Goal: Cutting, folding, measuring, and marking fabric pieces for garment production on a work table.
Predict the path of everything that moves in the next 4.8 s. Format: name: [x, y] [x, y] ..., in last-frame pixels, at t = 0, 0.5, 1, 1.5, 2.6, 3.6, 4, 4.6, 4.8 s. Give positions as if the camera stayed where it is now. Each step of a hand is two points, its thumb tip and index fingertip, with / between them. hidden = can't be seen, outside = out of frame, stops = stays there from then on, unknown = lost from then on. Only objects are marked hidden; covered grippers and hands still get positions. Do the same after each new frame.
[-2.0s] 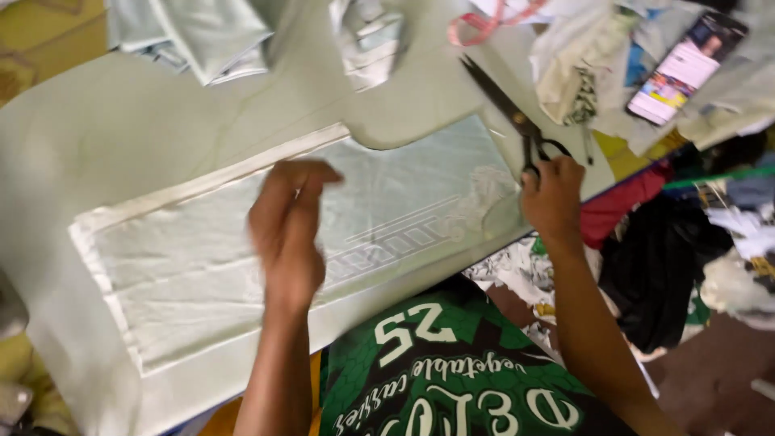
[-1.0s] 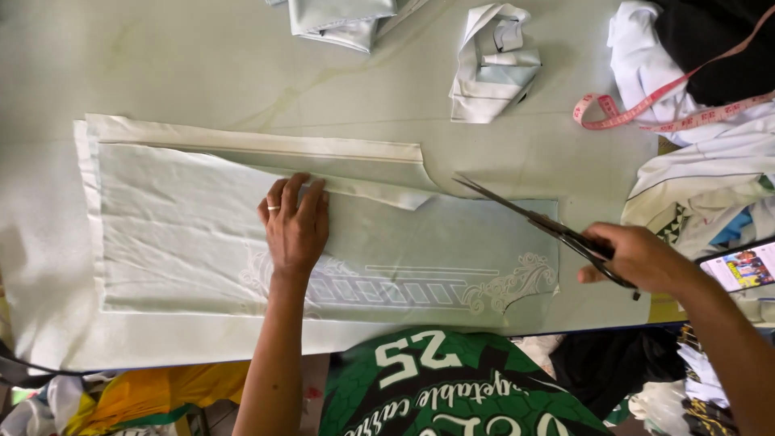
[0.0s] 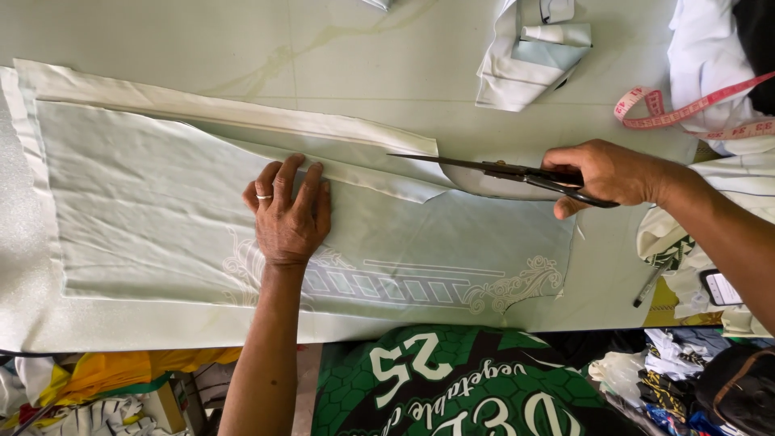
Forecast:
large black tailor's scissors: [509, 171] [503, 170] [461, 159] [434, 154] [368, 137] [294, 124] [249, 119] [199, 111] [193, 113]
pale blue printed fabric panel: [309, 224] [309, 224] [305, 225] [307, 230] [291, 232] stops
left hand: [317, 180]/[319, 167] [317, 180]/[319, 168] [316, 179]/[314, 166] [311, 180]/[312, 167] [253, 173]/[249, 158] [250, 178]/[247, 155] [250, 177]/[247, 155] [255, 174]/[248, 155] [257, 175]/[249, 162]
right hand: [551, 216]/[563, 190] [543, 217]/[576, 188] [506, 218]/[535, 183] [473, 213]/[509, 170] [406, 194]/[443, 152] [342, 164]/[356, 140] [299, 165]/[318, 133] [261, 144]/[271, 131] [257, 137]/[259, 128]

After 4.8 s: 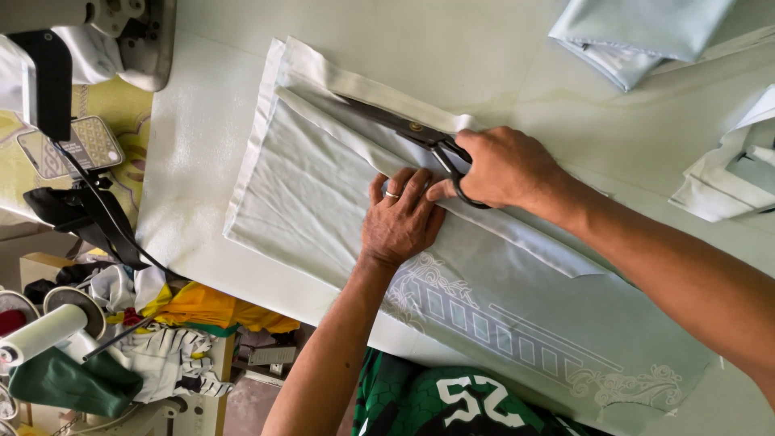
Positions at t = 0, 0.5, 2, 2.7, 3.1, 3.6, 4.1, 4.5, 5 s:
large black tailor's scissors: [417, 130] [389, 109] outside outside outside outside outside outside outside
pale blue printed fabric panel: [438, 251] [436, 246] [491, 265] [491, 265] [490, 257] [441, 200] [447, 221] [483, 224] [543, 264]
long white fabric strip: [430, 113] [430, 113] [482, 114] [660, 315] hidden hidden hidden hidden hidden
left hand: [439, 198]/[437, 184] [437, 198]/[440, 177] [455, 124]/[453, 103] [625, 404]/[636, 392] [582, 384]/[600, 377] [464, 270]/[467, 260] [519, 310]/[513, 312] [590, 293]/[589, 289] [584, 333]/[592, 322]
right hand: [465, 169]/[464, 160] [436, 156]/[446, 143] outside outside outside outside outside outside outside

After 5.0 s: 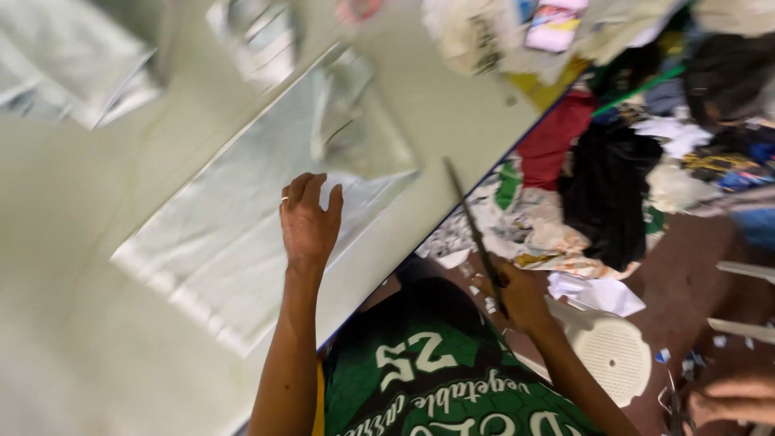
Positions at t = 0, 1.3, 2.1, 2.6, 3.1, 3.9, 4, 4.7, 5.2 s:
large black tailor's scissors: [476, 236] [284, 402] [257, 394] [232, 376] [203, 361] [183, 347] [172, 339] [161, 318] [207, 288]
pale blue printed fabric panel: [266, 200] [258, 230] stops
short narrow white fabric strip: [178, 303] [144, 342] [129, 350] [122, 347] [125, 341] [127, 341] [125, 342] [125, 340] [153, 355]
left hand: [331, 191]/[321, 183] [234, 369]/[231, 371] [227, 375]/[227, 381] [226, 381]/[226, 386] [228, 380]/[227, 385] [227, 382]/[228, 384] [227, 383]/[228, 386] [230, 384]/[231, 386] [221, 434]/[225, 433]
right hand: [473, 284]/[482, 280] outside outside [235, 420]/[271, 415] [206, 399]/[251, 401] [181, 379]/[228, 378] [170, 373]/[219, 373] [160, 349]/[208, 349] [227, 330]/[260, 325]

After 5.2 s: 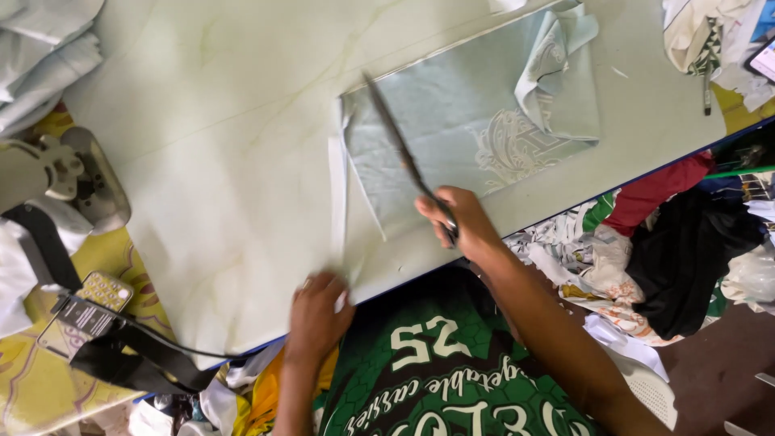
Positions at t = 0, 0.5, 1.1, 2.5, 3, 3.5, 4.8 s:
large black tailor's scissors: [408, 161] [651, 110] [650, 101] stops
pale blue printed fabric panel: [470, 121] [473, 120] [462, 121] [453, 139] [449, 145] [424, 150] [456, 125]
left hand: [348, 299]/[348, 301] [384, 223]/[369, 230] [382, 221]/[373, 226] [420, 196]/[418, 179] [397, 195]/[387, 197] [414, 181]/[390, 178] [437, 162]/[439, 127]
right hand: [419, 202]/[431, 215] [624, 149]/[657, 165] [537, 58]/[547, 58] [534, 161]/[540, 156] [533, 155]/[535, 148] [499, 151]/[507, 157] [499, 124]/[492, 96]

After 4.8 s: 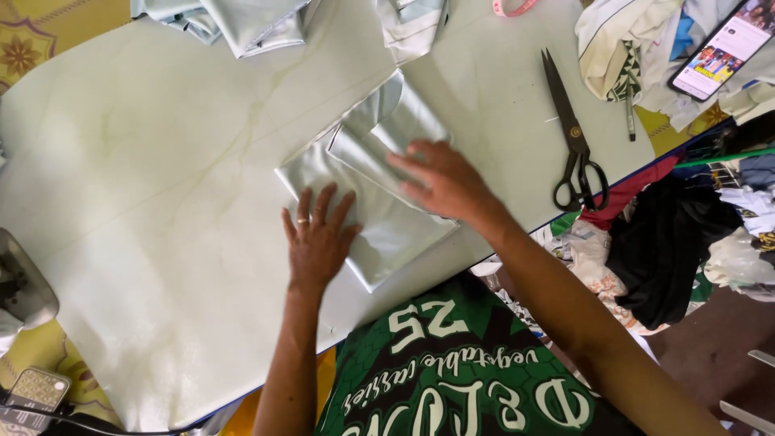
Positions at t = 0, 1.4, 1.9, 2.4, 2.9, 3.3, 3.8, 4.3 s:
pale blue printed fabric panel: [373, 184] [322, 220] stops
black and clear pen: [630, 117] [415, 257] [376, 179] [373, 187] stops
left hand: [354, 226]/[350, 194] [387, 252]/[380, 236] [344, 190]/[325, 176] stops
right hand: [411, 185]/[400, 158] [423, 279]/[408, 253] [356, 181]/[352, 171] [349, 183]/[347, 182] stops

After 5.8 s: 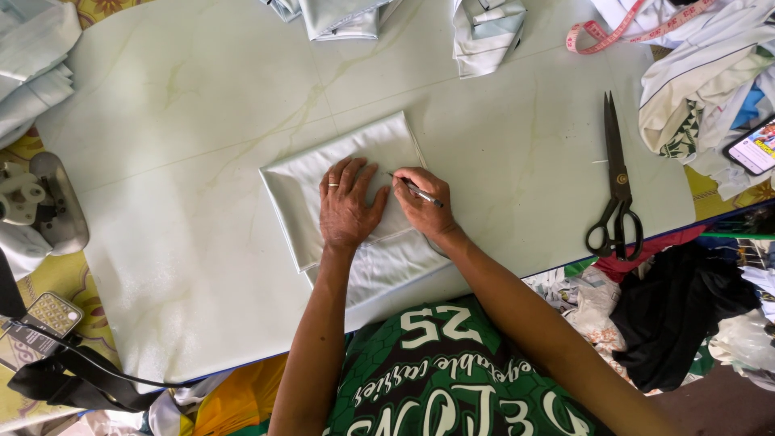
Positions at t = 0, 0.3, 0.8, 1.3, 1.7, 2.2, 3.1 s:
pale blue printed fabric panel: [355, 207] [355, 207] [355, 207] [355, 207] [361, 213] [387, 238] [202, 96]
black and clear pen: [417, 190] [418, 191] [419, 190] [427, 189] [534, 193] [534, 196] [533, 189]
left hand: [386, 186]/[374, 168] [386, 187]/[374, 168] [385, 187]/[374, 168] [386, 187]/[374, 168] [334, 158]/[323, 137] [391, 282]/[393, 265] [183, 103]/[141, 77]
right hand: [398, 179]/[396, 180] [399, 179]/[397, 180] [401, 178]/[398, 180] [407, 177]/[404, 175] [535, 183]/[530, 170] [549, 191]/[540, 175] [550, 192]/[544, 169]

